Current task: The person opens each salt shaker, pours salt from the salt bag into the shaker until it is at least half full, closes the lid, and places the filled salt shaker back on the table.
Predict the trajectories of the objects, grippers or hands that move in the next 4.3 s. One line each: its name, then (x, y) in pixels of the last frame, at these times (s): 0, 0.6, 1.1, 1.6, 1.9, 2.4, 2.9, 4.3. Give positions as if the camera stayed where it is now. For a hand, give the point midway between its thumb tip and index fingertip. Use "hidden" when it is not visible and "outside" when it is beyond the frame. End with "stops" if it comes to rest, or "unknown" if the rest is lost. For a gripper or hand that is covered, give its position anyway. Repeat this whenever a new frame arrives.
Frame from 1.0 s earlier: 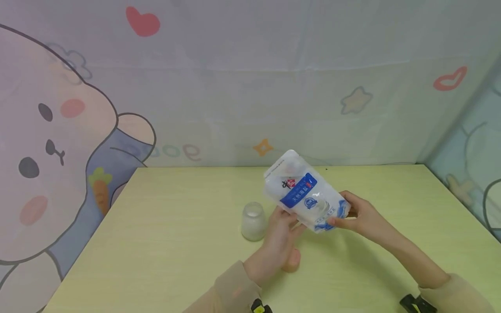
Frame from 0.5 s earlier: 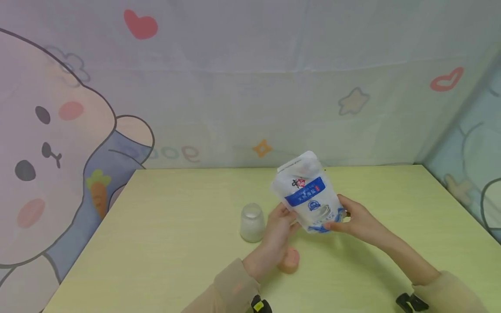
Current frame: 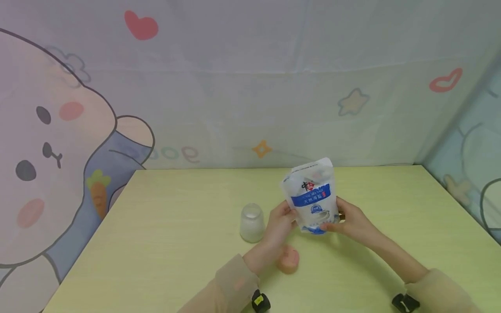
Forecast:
white and blue salt bag: (312, 197) (315, 201) (321, 202) stops
pink salt shaker lid: (288, 259) (288, 259) (288, 259) (288, 259) (288, 259) (288, 259) (288, 259) (250, 211)
left hand: (294, 200) (295, 199) (298, 197) (298, 197) (295, 198) (283, 199) (246, 203) (255, 214)
right hand: (314, 210) (315, 215) (317, 213) (320, 211) (329, 218) (309, 242) (281, 246) (253, 204)

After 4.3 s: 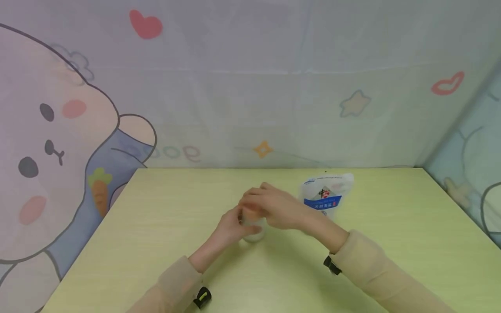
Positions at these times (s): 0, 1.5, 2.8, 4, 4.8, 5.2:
left hand: (256, 214) (257, 216) (259, 215) (277, 229) unknown
right hand: (254, 204) (253, 206) (247, 207) (291, 229) (298, 237) (298, 237)

